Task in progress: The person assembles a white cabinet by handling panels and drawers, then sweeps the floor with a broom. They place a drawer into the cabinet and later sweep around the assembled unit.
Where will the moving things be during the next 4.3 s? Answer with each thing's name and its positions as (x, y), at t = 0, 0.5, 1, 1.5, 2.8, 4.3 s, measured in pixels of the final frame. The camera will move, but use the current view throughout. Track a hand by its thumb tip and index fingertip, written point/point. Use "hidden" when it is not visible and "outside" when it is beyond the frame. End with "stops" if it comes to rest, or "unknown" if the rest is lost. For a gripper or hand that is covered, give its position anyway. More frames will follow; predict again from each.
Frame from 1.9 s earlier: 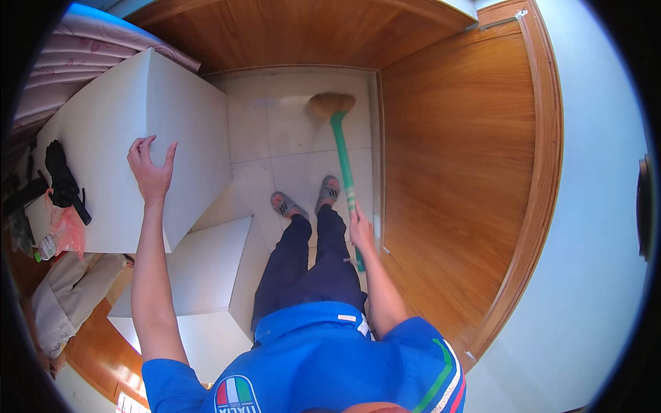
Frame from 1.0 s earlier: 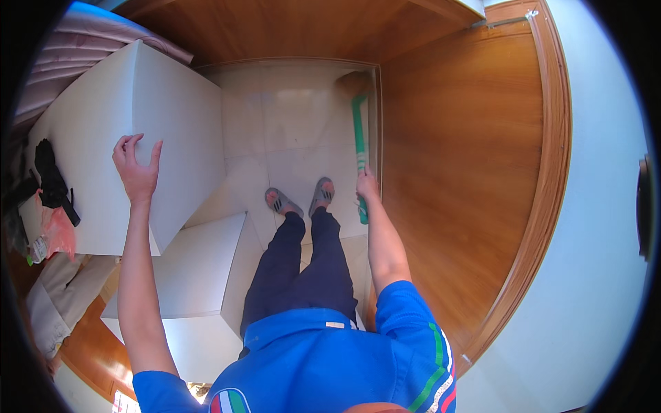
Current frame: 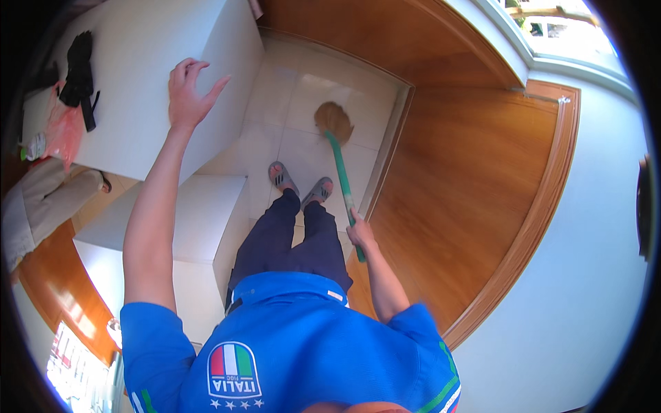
green-handled straw broom: (341, 170) (334, 112) (317, 160) (302, 151) (293, 177) (318, 182)
left hand: (225, 77)/(207, 64) (231, 75)/(210, 64) (231, 76)/(209, 64) (230, 73)/(206, 60) (187, 255)/(187, 265) (181, 258)/(184, 269)
right hand: (351, 227)/(355, 207) (345, 169)/(348, 148) (353, 223)/(352, 198) (334, 195)/(330, 177) (333, 201)/(323, 187) (345, 215)/(338, 203)

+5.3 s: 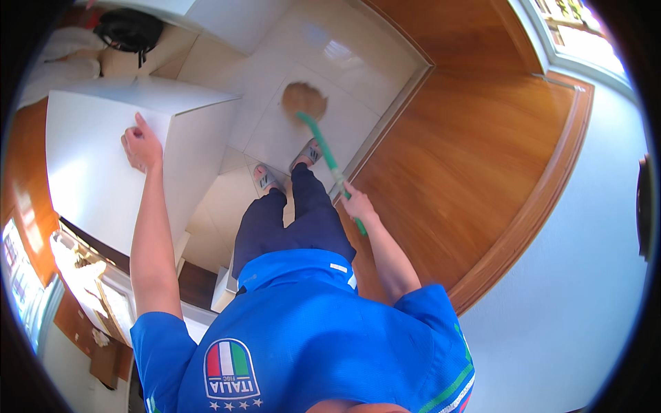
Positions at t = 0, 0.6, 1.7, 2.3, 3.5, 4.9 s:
green-handled straw broom: (326, 152) (378, 110) (301, 134) (297, 50) (274, 135) (302, 221)
left hand: (140, 115)/(141, 131) (136, 113)/(137, 133) (153, 112)/(145, 137) (162, 109)/(147, 133) (159, 115)/(145, 139) (158, 102)/(150, 121)
right hand: (343, 197)/(346, 183) (373, 145)/(377, 135) (329, 175)/(328, 159) (304, 87)/(306, 77) (303, 174)/(298, 161) (298, 260)/(302, 251)

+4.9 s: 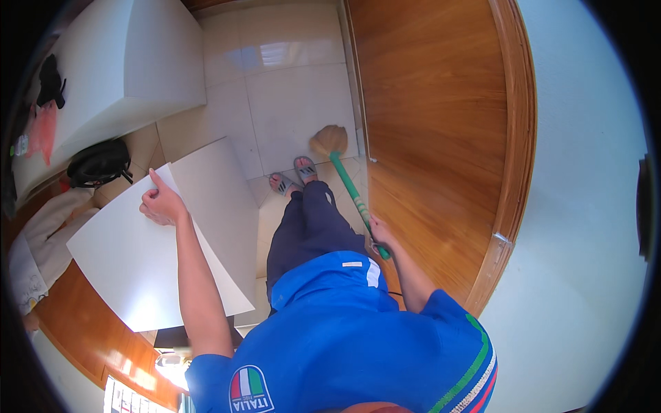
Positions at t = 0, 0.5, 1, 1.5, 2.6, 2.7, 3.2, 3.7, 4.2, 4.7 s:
green-handled straw broom: (348, 184) (318, 71) (355, 179) (326, 50) (308, 23) (317, 24) (334, 11) (326, 57) (310, 56) (291, 103)
left hand: (154, 171)/(159, 193) (151, 172)/(156, 192) (156, 172)/(162, 192) (159, 175)/(164, 196) (160, 190)/(167, 209) (160, 190)/(167, 209) (156, 190)/(164, 209) (157, 187)/(165, 208) (156, 182)/(165, 204) (155, 179)/(163, 202)
right hand: (370, 219)/(369, 210) (332, 110)/(332, 104) (379, 210)/(376, 202) (357, 94)/(355, 76) (346, 44)/(339, 35) (356, 48)/(350, 38) (372, 38)/(370, 27) (385, 75)/(378, 60) (349, 84)/(343, 69) (358, 95)/(342, 83)

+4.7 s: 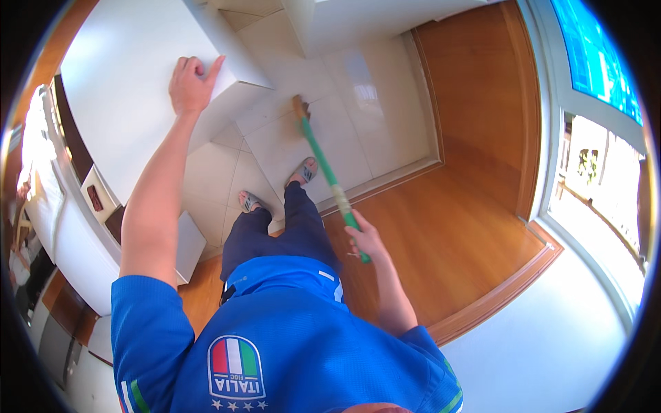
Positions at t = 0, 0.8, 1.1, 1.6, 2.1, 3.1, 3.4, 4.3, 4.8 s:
green-handled straw broom: (325, 168) (278, 159) (255, 180) (348, 141) (394, 92) (301, 146) (305, 144) (347, 181) (257, 176)
left hand: (221, 59)/(198, 75) (229, 61)/(203, 78) (226, 60)/(201, 77) (231, 60)/(205, 78) (220, 58)/(201, 77) (371, 242)/(379, 243) (416, 223)/(423, 221) (427, 180)/(432, 172) (436, 146)/(442, 134)
right hand: (349, 229)/(355, 209) (299, 222)/(300, 201) (291, 229)/(289, 208) (374, 211)/(382, 189) (396, 127)/(401, 120) (349, 144)/(340, 137) (326, 149)/(328, 147) (363, 144)/(354, 146) (244, 156)/(244, 152)

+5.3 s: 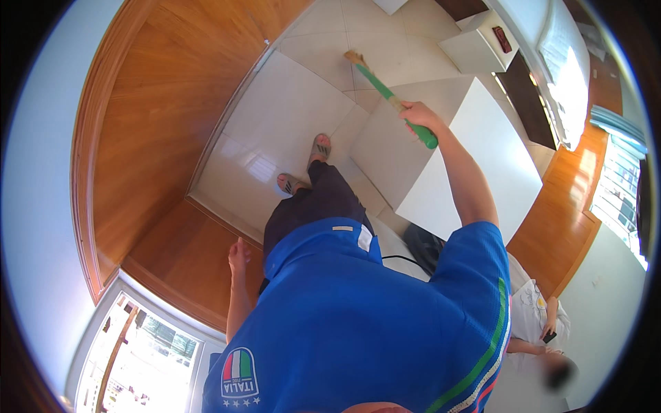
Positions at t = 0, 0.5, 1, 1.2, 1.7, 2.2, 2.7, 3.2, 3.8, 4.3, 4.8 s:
green-handled straw broom: (382, 90) (295, 164) (391, 78) (410, 74) (270, 179) (294, 93) (366, 70) (277, 90) (355, 58) (352, 55) (408, 60)
left hand: (241, 238)/(244, 243) (230, 243)/(235, 248) (253, 237)/(258, 245) (252, 232)/(259, 237) (244, 223)/(250, 226) (245, 198)/(247, 202) (250, 42)/(244, 46) (194, 20)/(186, 16) (205, 15)/(197, 10) outside outside
right hand: (399, 117)/(396, 111) (318, 168)/(316, 168) (410, 88)/(414, 91) (423, 90)/(423, 90) (305, 186)/(296, 175) (319, 106)/(317, 103) (378, 102)/(380, 92) (294, 105)/(292, 106) (357, 87)/(365, 80) (360, 80)/(358, 78) (401, 83)/(402, 79)

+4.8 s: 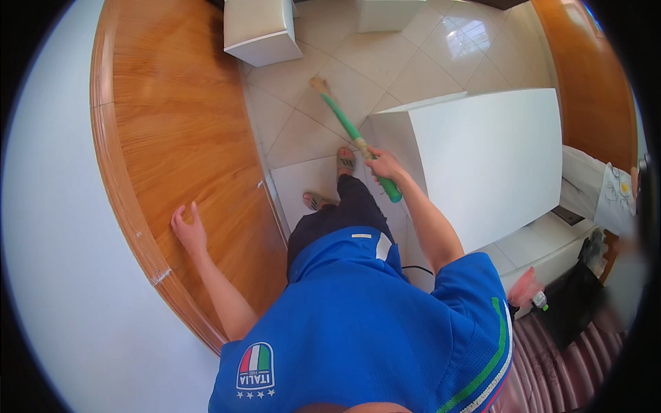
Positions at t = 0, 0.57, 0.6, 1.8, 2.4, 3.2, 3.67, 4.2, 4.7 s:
green-handled straw broom: (351, 130) (359, 124) (362, 121) (354, 90) (270, 103) (372, 67) (333, 50) (432, 42) (404, 62)
left hand: (193, 205)/(183, 208) (193, 209)/(183, 207) (194, 208)/(184, 207) (190, 170)/(182, 172) (177, 134)/(170, 135) (177, 106)/(171, 106) (176, 114)/(169, 116) (222, 69)/(211, 73) (241, 45)/(232, 45)
right hand: (365, 163)/(364, 148) (375, 148)/(374, 144) (377, 146)/(376, 142) (367, 117)/(370, 111) (287, 118)/(286, 114) (374, 89)/(382, 85) (348, 62)/(347, 66) (437, 57)/(436, 58) (421, 82)/(417, 85)

